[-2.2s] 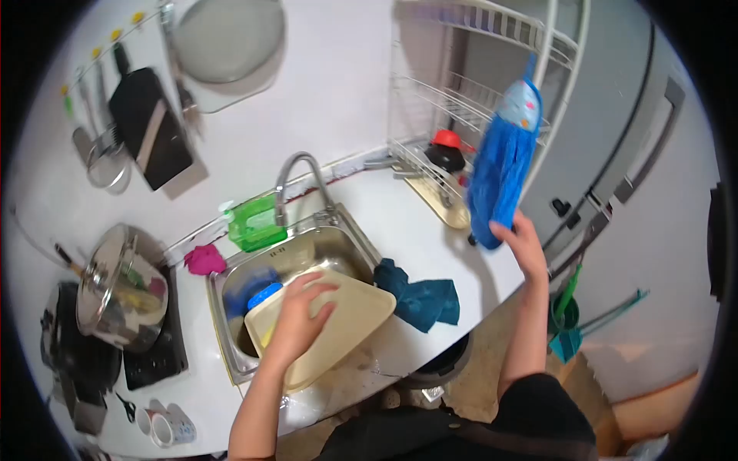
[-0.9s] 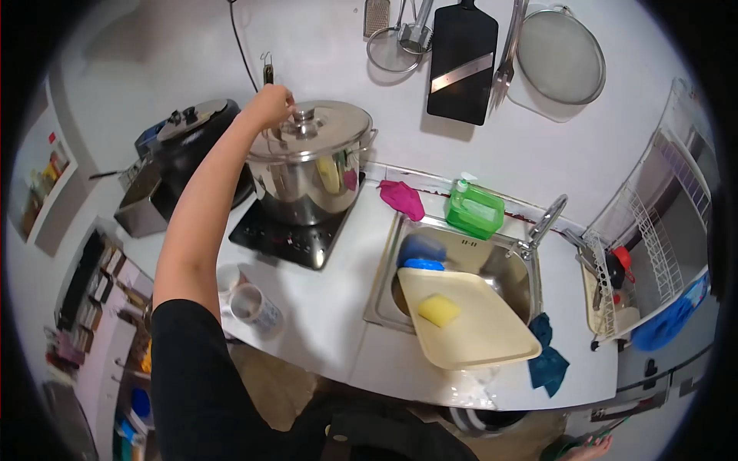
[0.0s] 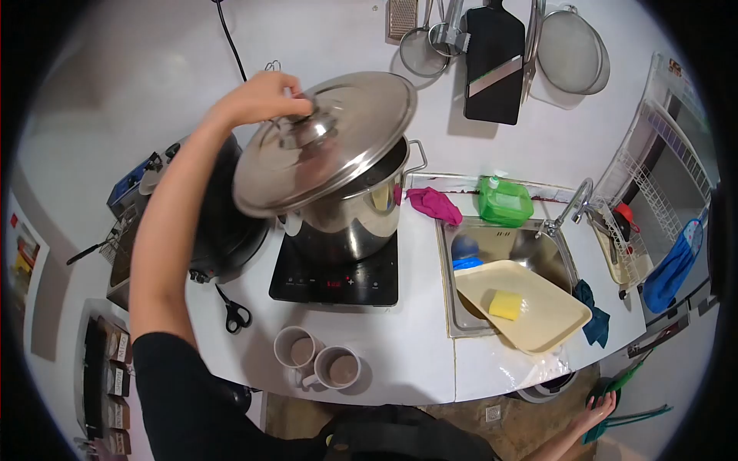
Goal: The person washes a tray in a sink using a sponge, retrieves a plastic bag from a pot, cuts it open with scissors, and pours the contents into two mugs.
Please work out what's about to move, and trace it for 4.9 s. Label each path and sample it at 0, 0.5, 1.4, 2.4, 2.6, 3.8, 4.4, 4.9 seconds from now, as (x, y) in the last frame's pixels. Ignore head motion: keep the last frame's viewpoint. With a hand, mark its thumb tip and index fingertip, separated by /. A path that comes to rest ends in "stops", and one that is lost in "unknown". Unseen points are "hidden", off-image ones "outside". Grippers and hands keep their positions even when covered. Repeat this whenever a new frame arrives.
steel pot lid: (323, 141) (184, 336) (216, 332) stops
clear plastic bag of liquid: hidden (308, 164) (308, 164) (311, 163) (312, 161) (317, 128) (476, 155) (561, 228)
left hand: (303, 113)/(286, 108) (161, 328)/(151, 316) (206, 328)/(192, 326) (290, 134)/(289, 132) (296, 127)/(297, 124) (297, 65)/(297, 64) (439, 27)/(452, 21) (558, 182)/(559, 178)
right hand: (609, 398)/(614, 392) (617, 330)/(620, 322) (621, 329)/(625, 322) (608, 413)/(612, 410) (606, 410)/(611, 406) (609, 407)/(614, 401) (602, 298)/(600, 288) (540, 225)/(537, 228)

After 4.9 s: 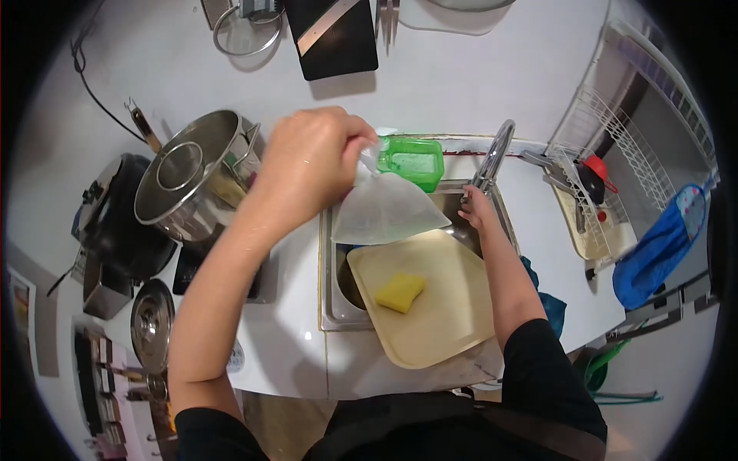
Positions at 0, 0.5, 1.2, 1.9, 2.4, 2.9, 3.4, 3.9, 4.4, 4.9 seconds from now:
clear plastic bag of liquid: (384, 210) (445, 227) (445, 243) (424, 229) (427, 225) (428, 228) (473, 242) (429, 237) (395, 271) (428, 267)
left hand: (356, 140)/(364, 133) (451, 187)/(455, 188) (458, 207)/(461, 204) (445, 185)/(448, 182) (427, 185)/(431, 181) (385, 228)/(386, 219) (484, 217)/(483, 216) (426, 206)/(434, 218) (379, 228)/(390, 244) (416, 237)/(418, 236)
right hand: (463, 187)/(464, 190) (459, 192)/(454, 199) (448, 248)/(446, 239) (445, 227)/(441, 211) (470, 232)/(464, 232) (456, 209)/(453, 207) (492, 210)/(489, 208) (444, 214)/(447, 195) (451, 229)/(452, 200) (415, 236)/(404, 227)

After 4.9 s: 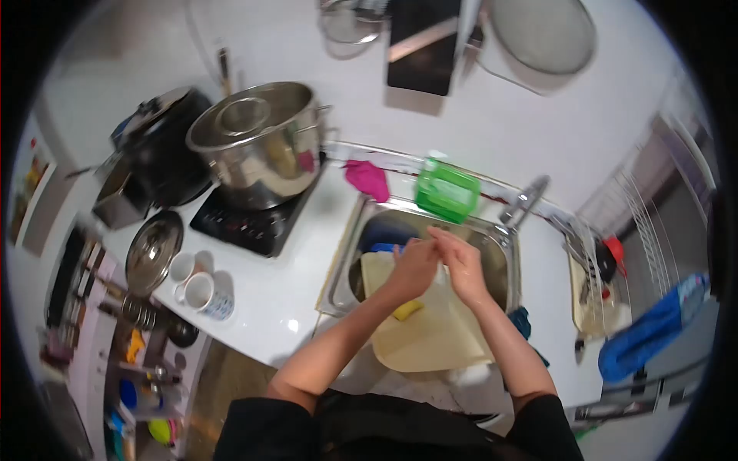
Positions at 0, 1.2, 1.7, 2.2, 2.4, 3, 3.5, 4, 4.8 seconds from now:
steel pot lid: (153, 252) (153, 252) (153, 252) (107, 272) (99, 243) (248, 129) (253, 118) stops
clear plastic bag of liquid: (436, 286) (380, 283) (244, 286) (248, 295) (252, 295) (251, 302) (249, 301) (240, 297) (258, 342)
black-handled scissors: hidden hidden hidden (171, 236) (171, 236) (171, 236) (170, 233) (170, 230) (230, 311)
left hand: (437, 249)/(438, 251) (128, 272)/(128, 270) (146, 244)/(142, 237) (96, 261)/(95, 255) (87, 230)/(86, 221) (235, 110)/(233, 103) (237, 98)/(234, 82) (179, 238)/(176, 225) (222, 345)/(228, 334)
right hand: (438, 245)/(430, 237) (433, 227)/(425, 248) (264, 253)/(266, 274) (267, 269)/(266, 287) (272, 271)/(270, 288) (265, 288)/(266, 300) (263, 284)/(263, 294) (256, 279)/(259, 290) (271, 320)/(277, 332)

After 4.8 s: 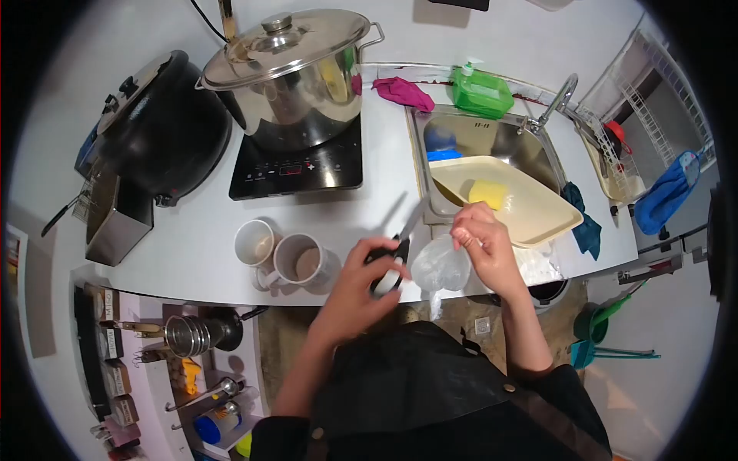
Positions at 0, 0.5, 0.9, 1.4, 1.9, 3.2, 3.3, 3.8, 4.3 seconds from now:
clear plastic bag of liquid: (442, 265) (429, 273) (398, 285) (393, 281) (399, 279) (428, 250) (436, 246) (451, 243) (453, 236)
black-handled scissors: (395, 248) (387, 237) (380, 234) (426, 221) (438, 226) (469, 256) (471, 258) (477, 238) (481, 237)
left hand: (391, 296)/(394, 279) (432, 269)/(433, 239) (393, 267)/(400, 273) (387, 260)/(392, 271) (392, 255)/(391, 268) (428, 224)/(430, 231) (438, 222)/(439, 229) (456, 214)/(455, 224) (450, 214)/(450, 223)
right hand: (454, 232)/(461, 243) (420, 250)/(420, 253) (376, 224)/(375, 233) (427, 233)/(434, 225) (436, 248)/(441, 216) (444, 305)/(462, 245) (449, 303)/(466, 245) (454, 270)/(475, 234) (460, 255)/(479, 236)

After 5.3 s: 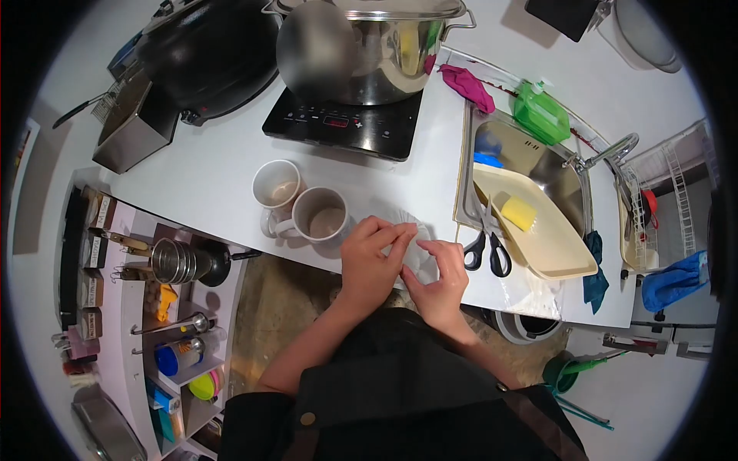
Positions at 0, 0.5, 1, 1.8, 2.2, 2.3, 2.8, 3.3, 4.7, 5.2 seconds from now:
clear plastic bag of liquid: (413, 254) (402, 253) (408, 255) (414, 260) (410, 260) (407, 260) (409, 261) (424, 241) (431, 257) (403, 257)
left hand: (408, 236)/(411, 226) (407, 242)/(406, 231) (396, 247)/(396, 231) (376, 266)/(372, 238) (373, 274)/(363, 242) (387, 272)/(377, 235) (414, 254)/(415, 232) (428, 220)/(426, 216) (429, 245)/(429, 240) (386, 245)/(387, 239)
right hand: (406, 264)/(421, 242) (414, 239)/(415, 236) (434, 243)/(431, 237) (445, 245)/(442, 244) (442, 241)/(440, 241) (433, 241)/(432, 242) (426, 240)/(419, 236) (482, 240)/(486, 230) (457, 251)/(442, 229) (403, 269)/(412, 231)

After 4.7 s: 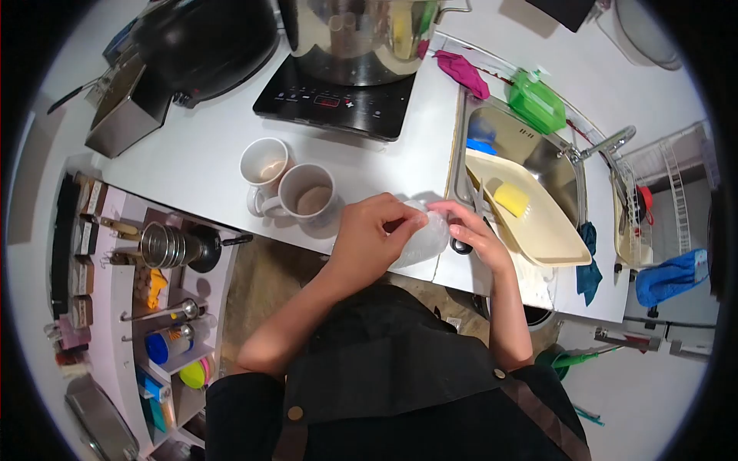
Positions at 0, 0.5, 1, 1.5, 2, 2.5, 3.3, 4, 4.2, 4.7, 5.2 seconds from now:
clear plastic bag of liquid: (420, 235) (391, 234) (380, 235) (368, 220) (385, 222) (387, 216) (367, 206) (350, 202) (348, 201) (351, 198) (359, 201)
left hand: (417, 221)/(417, 217) (374, 221)/(374, 214) (363, 212)/(364, 206) (351, 191)/(349, 187) (386, 185)/(383, 184) (385, 173)/(378, 173) (342, 168)/(339, 166) (321, 170)/(325, 164) (316, 170)/(320, 164) (317, 168)/(321, 163) (327, 172)/(330, 168)
right hand: (447, 230)/(432, 208) (391, 247)/(401, 208) (392, 217)/(394, 213) (381, 197)/(395, 203) (406, 198)/(410, 204) (407, 192)/(412, 199) (385, 179)/(393, 178) (366, 170)/(375, 165) (364, 167)/(372, 163) (367, 165)/(373, 159) (375, 169)/(380, 163)

